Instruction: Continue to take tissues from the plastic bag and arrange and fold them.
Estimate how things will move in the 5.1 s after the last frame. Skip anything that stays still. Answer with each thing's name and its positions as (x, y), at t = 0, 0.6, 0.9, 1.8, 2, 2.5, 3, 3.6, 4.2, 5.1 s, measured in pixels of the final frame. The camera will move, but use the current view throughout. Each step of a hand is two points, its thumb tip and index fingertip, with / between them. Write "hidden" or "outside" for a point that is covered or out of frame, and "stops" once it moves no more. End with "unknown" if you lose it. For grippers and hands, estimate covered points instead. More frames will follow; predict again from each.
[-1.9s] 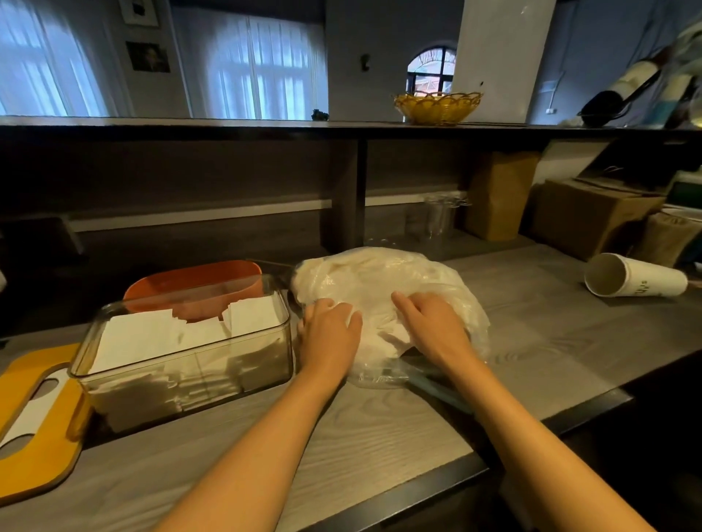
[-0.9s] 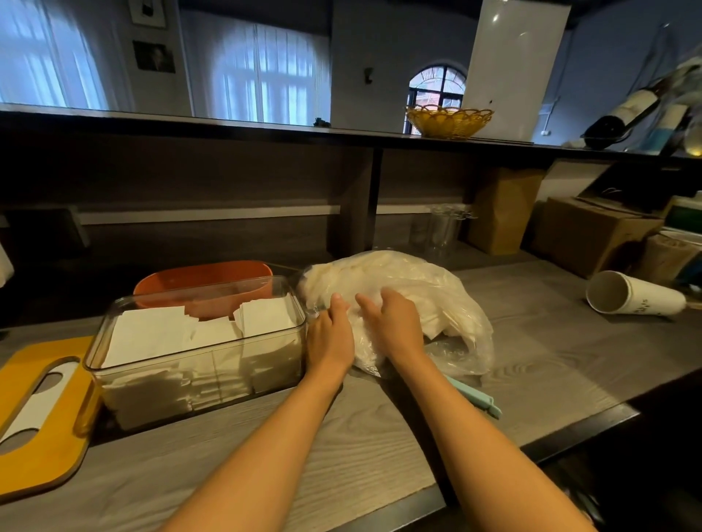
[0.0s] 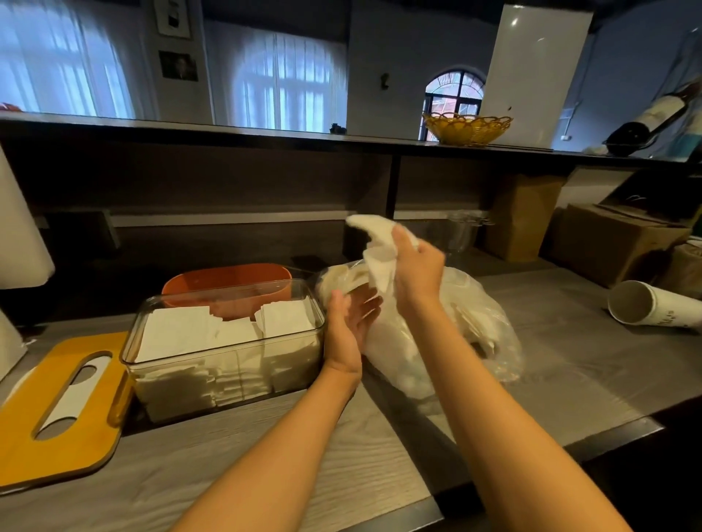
stack of white tissues: (382, 248) (363, 308) (381, 324) (381, 324) (386, 317) (382, 318) (382, 319) (396, 326) (386, 322) (379, 315)
left hand: (337, 287)/(367, 285) (358, 297)/(358, 300) (384, 311)/(389, 306) (357, 299)/(358, 302) (366, 302)/(366, 301) (376, 308)/(374, 301) (359, 294)/(385, 293) (396, 315)/(395, 297) (356, 300)/(373, 299) (359, 300)/(365, 290)
right hand: (396, 230)/(389, 246) (378, 281)/(371, 290) (388, 274)/(397, 282) (397, 291)/(402, 285) (405, 287)/(413, 274) (402, 290)/(407, 284) (390, 292)/(390, 288) (414, 285)/(413, 299) (432, 271)/(436, 253) (417, 281)/(418, 276)

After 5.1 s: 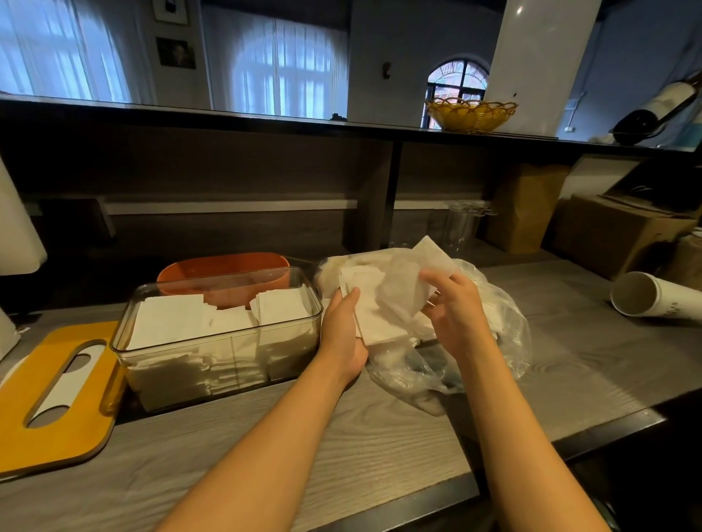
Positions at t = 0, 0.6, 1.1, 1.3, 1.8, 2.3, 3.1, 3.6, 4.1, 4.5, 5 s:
stack of white tissues: (378, 305) (367, 302) (371, 304) (377, 310) (391, 315) (373, 355) (305, 406) (297, 399) (307, 404) (309, 408) (339, 400)
left hand: (358, 290)/(364, 279) (340, 281)/(369, 275) (348, 284)/(375, 280) (369, 296)/(369, 286) (389, 306)/(393, 290) (361, 344)/(364, 322) (279, 387)/(294, 374) (252, 363)/(299, 358) (297, 388)/(298, 371) (305, 402)/(302, 366) (336, 419)/(323, 366)
right hand: (418, 269)/(419, 264) (386, 275)/(378, 275) (387, 290)/(385, 299) (430, 263)/(429, 259) (403, 288)/(391, 280) (393, 292)/(388, 286) (351, 300)/(351, 308) (331, 368)/(329, 367) (321, 369)/(328, 376) (331, 368)/(334, 371) (343, 360)/(352, 342)

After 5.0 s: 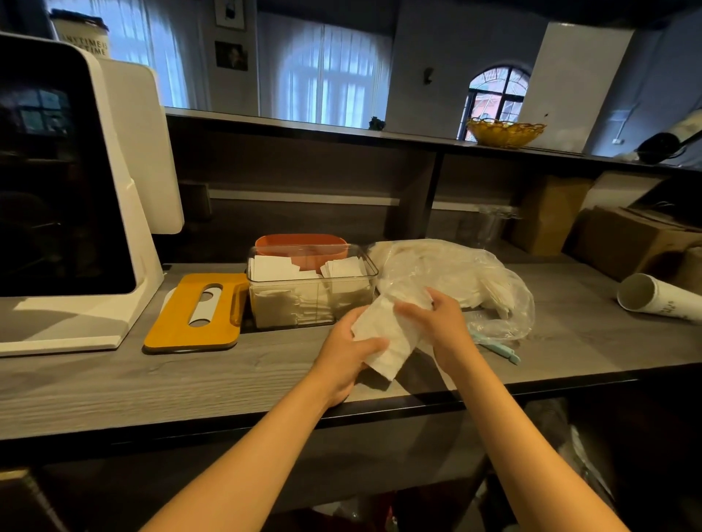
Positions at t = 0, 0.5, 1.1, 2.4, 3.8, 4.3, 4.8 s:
stack of white tissues: (389, 329) (356, 328) (350, 329) (344, 344) (319, 240) (313, 266) (313, 273)
left hand: (387, 340)/(379, 308) (347, 303)/(348, 299) (321, 297)/(327, 296) (302, 294)/(321, 319) (304, 222)/(310, 225) (277, 226)/(268, 245) (276, 229)/(272, 246)
right hand: (394, 303)/(401, 291) (364, 303)/(364, 296) (371, 299)/(370, 302) (345, 304)/(338, 320) (323, 234)/(325, 234) (316, 265)/(326, 264) (311, 245)/(324, 248)

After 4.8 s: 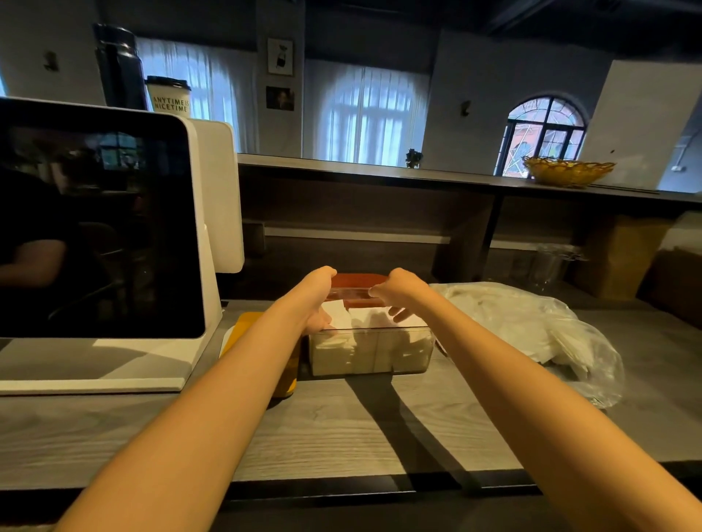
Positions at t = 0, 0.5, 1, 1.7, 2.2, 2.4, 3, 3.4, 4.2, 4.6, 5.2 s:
stack of white tissues: hidden hidden hidden hidden hidden hidden hidden hidden (507, 276) (484, 296) (498, 305)
clear plastic bag of tissues: (524, 331) (524, 331) (524, 331) (524, 331) (511, 328) (507, 327) (510, 325) (515, 324) (526, 328) (551, 325) (551, 325)
left hand: (336, 274)/(329, 289) (331, 264)/(329, 286) (367, 244)/(381, 247) (518, 327)/(507, 315) (468, 330)/(461, 322) (462, 321)/(461, 332) (462, 314)/(457, 319) (469, 316)/(463, 313) (455, 295)/(468, 306) (442, 300)/(467, 304) (438, 300)/(464, 307)
right hand: (369, 290)/(380, 292) (355, 280)/(358, 306) (427, 255)/(409, 260) (557, 325)/(538, 342) (508, 302)/(493, 310) (493, 308)/(499, 314) (483, 316)/(509, 332) (481, 313)/(521, 316) (498, 263)/(503, 272) (485, 277)/(483, 285) (499, 284)/(487, 297)

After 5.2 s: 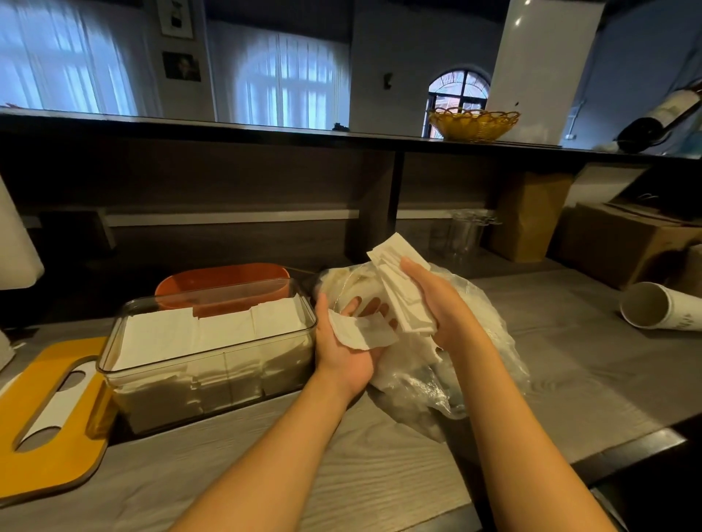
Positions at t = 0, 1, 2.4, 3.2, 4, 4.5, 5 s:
stack of white tissues: (401, 287) (402, 300) (394, 334) (383, 336) (385, 335) (384, 338) (386, 331)
left hand: (328, 290)/(366, 293) (406, 321)/(417, 308) (384, 310)/(399, 305) (359, 292)/(394, 298) (361, 301)/(384, 305) (358, 300)/(383, 303) (331, 289)/(375, 292)
right hand: (399, 262)/(390, 278) (389, 269)/(390, 271) (410, 273)/(398, 292) (390, 303)/(386, 281) (391, 280)/(382, 288) (377, 328)/(367, 307) (404, 265)/(396, 263)

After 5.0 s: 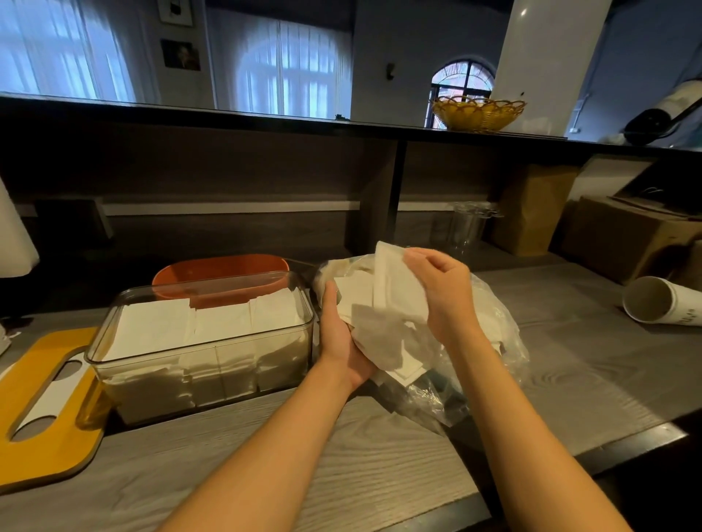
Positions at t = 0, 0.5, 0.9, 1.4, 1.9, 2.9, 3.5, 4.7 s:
stack of white tissues: (386, 324) (387, 331) (390, 326) (412, 338) (381, 323) (371, 311) (370, 313) (387, 308)
left hand: (330, 280)/(375, 284) (366, 296)/(383, 296) (381, 296)/(391, 290) (400, 340)/(398, 303) (345, 289)/(369, 285) (355, 288)/(356, 286) (363, 304)/(344, 289) (360, 306)/(355, 292)
right hand: (405, 257)/(398, 254) (391, 267)/(392, 268) (395, 272)/(393, 285) (467, 254)/(460, 256) (387, 283)/(386, 286) (388, 295)/(387, 302) (383, 301)/(386, 315) (419, 260)/(413, 261)

